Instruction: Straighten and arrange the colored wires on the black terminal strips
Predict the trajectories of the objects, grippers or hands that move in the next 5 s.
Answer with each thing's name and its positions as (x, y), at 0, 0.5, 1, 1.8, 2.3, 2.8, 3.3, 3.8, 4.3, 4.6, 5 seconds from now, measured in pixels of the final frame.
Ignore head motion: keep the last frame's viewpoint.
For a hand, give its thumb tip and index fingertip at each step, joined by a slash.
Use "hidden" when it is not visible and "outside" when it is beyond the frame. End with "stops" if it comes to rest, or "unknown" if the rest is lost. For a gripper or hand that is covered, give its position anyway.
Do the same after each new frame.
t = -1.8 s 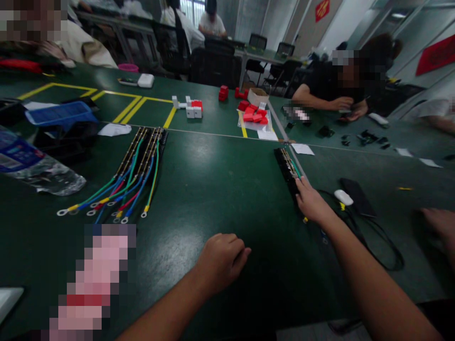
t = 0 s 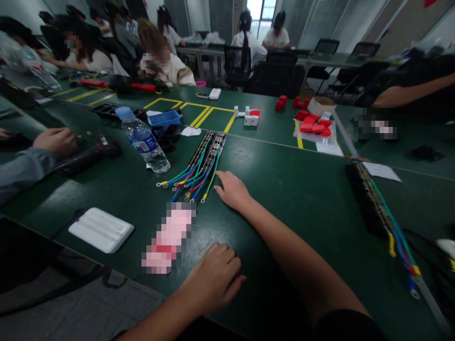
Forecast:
black terminal strip with colored wires: (214, 155) (214, 155) (214, 156) (268, 189) (287, 206) (287, 201) (286, 198) (285, 194) (287, 194) (293, 194) (293, 195)
left hand: (243, 278)/(237, 275) (243, 276)/(237, 274) (243, 276)/(237, 273) (252, 241)/(248, 241) (295, 260)/(286, 268) (291, 246)/(281, 256) (292, 244)/(282, 247) (287, 238)/(280, 242) (280, 239)/(272, 239) (282, 252)/(283, 240) (276, 248)/(271, 244)
right hand: (216, 187)/(215, 173) (208, 175)/(207, 172) (216, 178)/(215, 180) (282, 226)/(278, 221) (308, 262)/(303, 240) (296, 244)/(296, 240) (289, 241)/(285, 246) (278, 220)/(263, 225) (276, 226)/(267, 224) (282, 225)/(280, 228) (282, 228)/(282, 234)

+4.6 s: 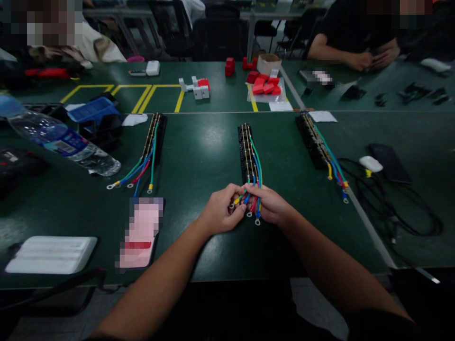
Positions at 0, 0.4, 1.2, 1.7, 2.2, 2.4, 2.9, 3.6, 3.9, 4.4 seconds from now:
left hand: (246, 207)/(245, 197) (242, 206)/(238, 205) (240, 207)/(239, 208) (240, 207)/(237, 210) stops
right hand: (245, 185)/(243, 189) (244, 188)/(246, 193) (242, 192)/(249, 198) (241, 194)/(246, 199) stops

